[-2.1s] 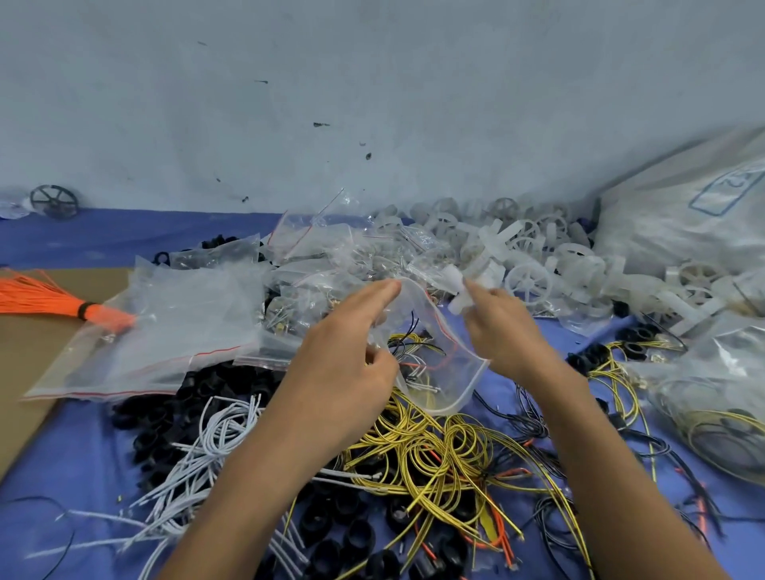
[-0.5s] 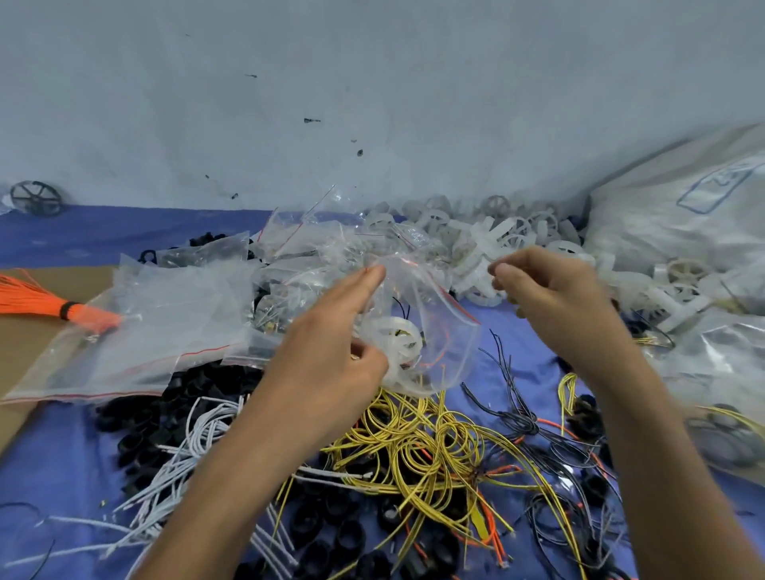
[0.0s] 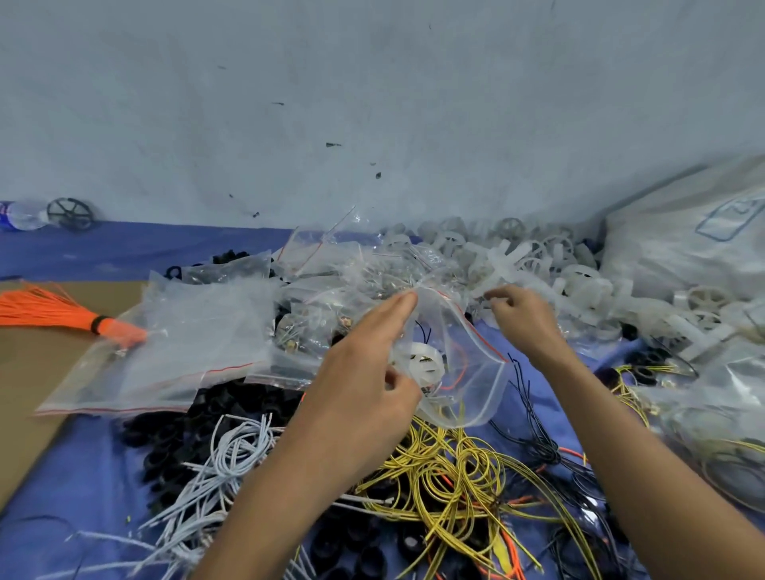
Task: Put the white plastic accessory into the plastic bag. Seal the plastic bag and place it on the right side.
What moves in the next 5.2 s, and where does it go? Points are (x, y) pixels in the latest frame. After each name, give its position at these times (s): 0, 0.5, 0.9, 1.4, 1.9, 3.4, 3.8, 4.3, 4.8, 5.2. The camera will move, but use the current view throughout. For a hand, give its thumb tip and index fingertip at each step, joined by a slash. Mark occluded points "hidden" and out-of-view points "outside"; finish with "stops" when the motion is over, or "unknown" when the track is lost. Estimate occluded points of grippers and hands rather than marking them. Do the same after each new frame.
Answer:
clear zip bag with red strip: (452, 359) (443, 374) (434, 366) (431, 348) (413, 347) (426, 345) (449, 307) (459, 347) (453, 387) (452, 392)
white plastic spoked wheel: (493, 301) (503, 350) (442, 398) (417, 366) (413, 359) (426, 366) (441, 355) (430, 412) (418, 446) (416, 446)
small clear packet of metal parts: (305, 329) (305, 329) (305, 329) (305, 329) (301, 338) (422, 330) (468, 317) (480, 382) (472, 411) (469, 409)
left hand: (405, 370)/(415, 276) (410, 377)/(425, 293) (407, 378)/(419, 282) (373, 356)/(416, 337) (289, 392)/(302, 357) (413, 342)/(397, 314) (409, 318)/(406, 249) (378, 283)/(379, 276) (352, 294)/(355, 263) (360, 290)/(329, 252)
right hand: (499, 298)/(485, 294) (595, 335)/(577, 332) (458, 374)/(431, 369) (484, 332)/(462, 323) (476, 334)/(452, 305) (490, 336)/(457, 306) (534, 279)/(505, 240) (545, 334)/(532, 265) (542, 303)/(543, 311) (552, 299)/(552, 282)

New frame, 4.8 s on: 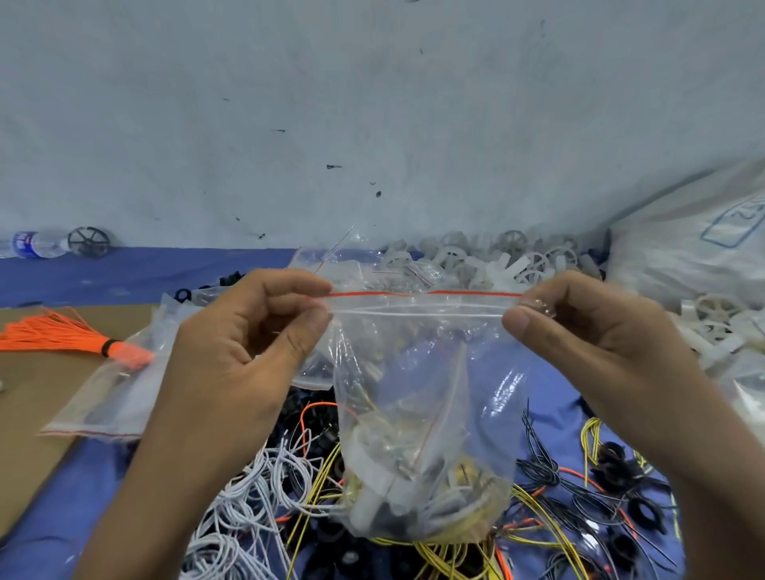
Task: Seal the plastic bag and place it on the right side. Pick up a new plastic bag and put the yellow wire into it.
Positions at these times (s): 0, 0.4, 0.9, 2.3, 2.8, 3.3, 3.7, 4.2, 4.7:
clear zip bag with red strip: (424, 407) (420, 412) (454, 468) hidden hidden outside hidden hidden hidden
white plastic spoked wheel: (388, 466) (384, 466) (423, 496) hidden hidden hidden hidden hidden hidden
small clear packet of metal parts: (436, 431) (429, 429) (470, 490) hidden hidden hidden hidden hidden hidden
clear zip bag with red strip: hidden hidden hidden hidden hidden hidden (207, 348) (207, 351) (360, 334)
left hand: (327, 317)/(328, 286) (332, 313)/(301, 277) (436, 367)/(409, 332) unknown
right hand: (511, 321)/(515, 329) (519, 317)/(520, 300) (458, 369)/(449, 374) unknown

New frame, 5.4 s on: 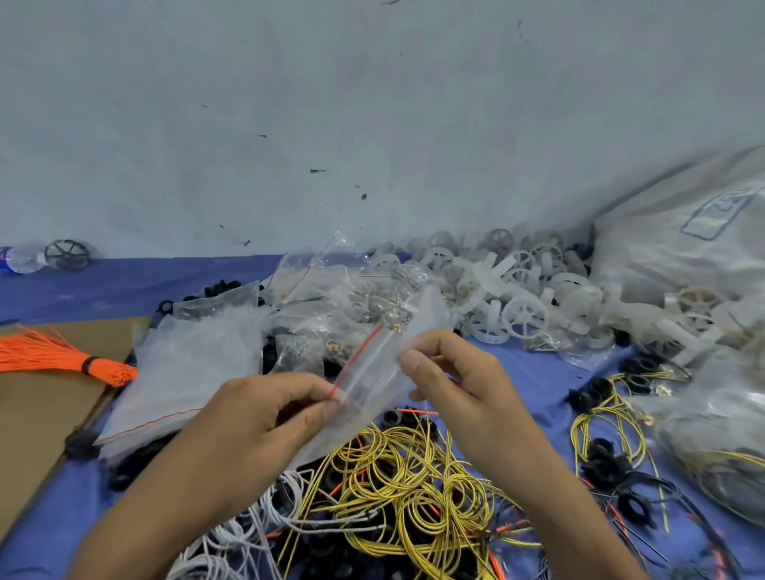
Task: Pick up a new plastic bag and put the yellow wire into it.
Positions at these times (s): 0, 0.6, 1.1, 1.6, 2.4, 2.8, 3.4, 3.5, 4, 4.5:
clear zip bag with red strip: (377, 371) (383, 333) (352, 366) (314, 375) (337, 379) (347, 366) (395, 397) (369, 371) (347, 359) (348, 364)
coiled yellow wire: hidden hidden hidden (350, 470) (384, 375) (342, 375) (365, 455) (346, 386) stops
left hand: (341, 408)/(358, 399) (381, 365)/(357, 375) (297, 340)/(311, 338) (300, 347)/(303, 337) (313, 360)/(323, 344) (400, 386)/(421, 366) (352, 360)/(372, 330) (307, 333)/(327, 316) (289, 325)/(308, 312) (291, 325)/(311, 316)
right hand: (403, 358)/(396, 363) (404, 355)/(384, 373) (369, 401)/(350, 366) (366, 461)/(352, 436) (423, 368)/(405, 354) (374, 389)/(364, 391) (362, 433)/(329, 406) (384, 424)/(355, 394) (496, 427)/(496, 415) (530, 436)/(526, 439)

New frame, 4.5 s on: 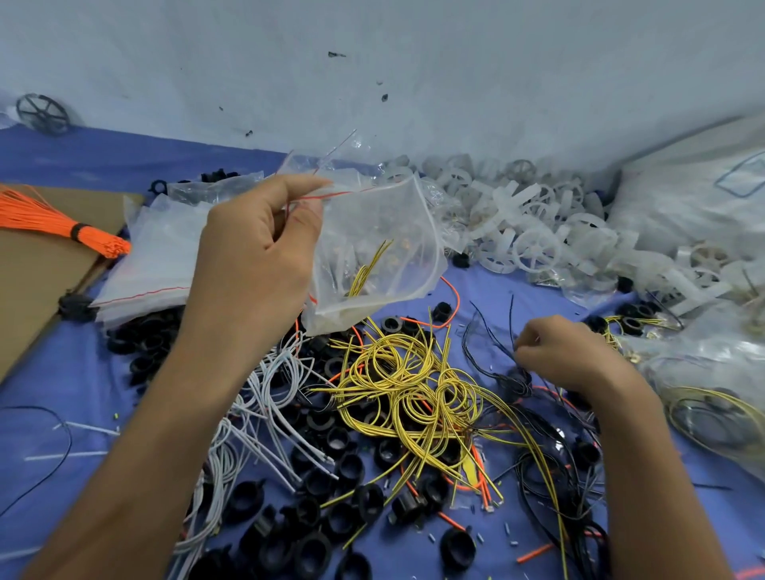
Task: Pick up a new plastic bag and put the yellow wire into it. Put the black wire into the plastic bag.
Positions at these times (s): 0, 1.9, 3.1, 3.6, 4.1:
clear zip bag with red strip: (368, 251) hidden (406, 306) (416, 317) (408, 341)
coiled yellow wire: (366, 273) hidden (366, 311) (381, 316) hidden
coiled white wire: hidden hidden (237, 364) (224, 225) (362, 449)

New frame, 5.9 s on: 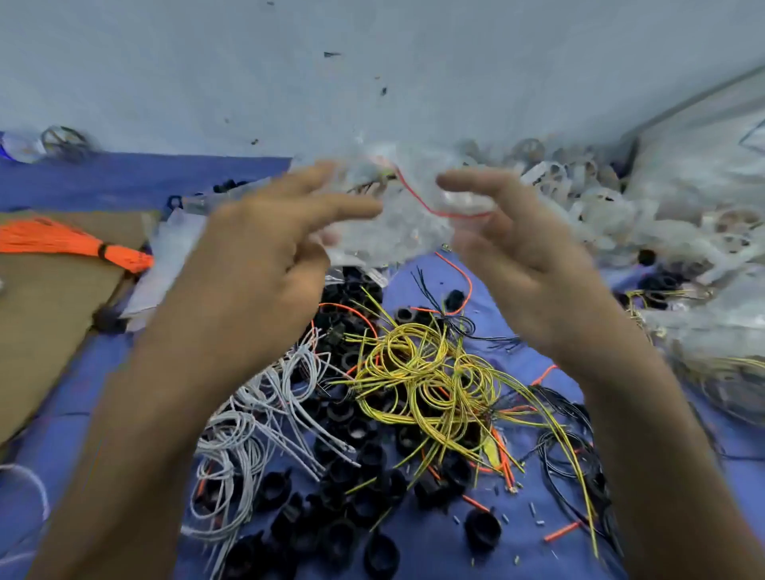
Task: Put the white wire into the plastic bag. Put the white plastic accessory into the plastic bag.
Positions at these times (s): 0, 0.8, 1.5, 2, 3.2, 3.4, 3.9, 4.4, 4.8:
clear zip bag with red strip: (394, 209) (394, 261) (395, 262) (389, 271) (405, 260) (399, 262) (392, 273) (396, 272) (386, 268)
small black plastic ring: (454, 301) (453, 302) (426, 279) (397, 256) (389, 253) (387, 255) (389, 259) stops
white plastic spoked wheel: hidden (546, 225) (546, 225) (546, 225) (557, 215) (515, 211) (381, 265) (369, 257) (358, 250)
left hand: (313, 237)/(370, 188) (349, 263)/(360, 202) (353, 262)/(365, 198) (352, 284)/(378, 203) (359, 267)/(379, 197) (356, 275)/(372, 192) (371, 299)/(393, 195) (367, 295)/(383, 191) (359, 289)/(368, 191)
right hand: (466, 232)/(444, 183) (425, 324)/(431, 332) (423, 290)/(446, 320) (420, 280)/(395, 266) (544, 239)/(546, 255) (557, 218)/(528, 212) (430, 261)/(402, 253) (507, 211)/(483, 201) (513, 234)/(511, 217)

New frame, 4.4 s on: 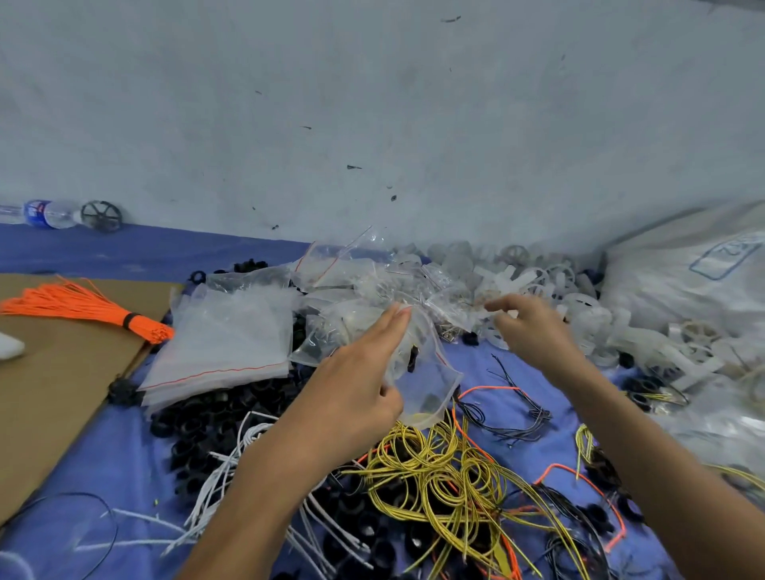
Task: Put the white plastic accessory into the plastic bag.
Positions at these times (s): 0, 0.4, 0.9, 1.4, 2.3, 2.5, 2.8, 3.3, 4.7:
white plastic spoked wheel: (400, 356) (391, 349) (397, 361) (398, 364) (399, 371) (395, 367) (392, 369) (401, 377) hidden
white plastic spoked wheel: hidden (501, 328) (514, 340) (416, 365) (406, 406) (406, 407) (403, 408) (409, 414) (422, 397)
small clear packet of metal parts: hidden hidden hidden hidden (446, 316) (450, 319) (486, 278) (476, 402) (422, 352)
left hand: (390, 387)/(411, 298) (382, 380)/(398, 297) (388, 383)/(410, 299) (393, 390)/(409, 304) (384, 383)/(405, 302) (379, 378)/(401, 296) (376, 380)/(400, 297) (381, 384)/(406, 300) (397, 378)/(426, 310)
right hand: (506, 315)/(485, 304) (507, 330)/(505, 314) (544, 325)/(522, 314) (421, 404)/(401, 357) (464, 329)/(453, 334) (458, 343)/(467, 349) (508, 291)/(517, 259) (462, 429)/(477, 405) (427, 354)/(416, 334)

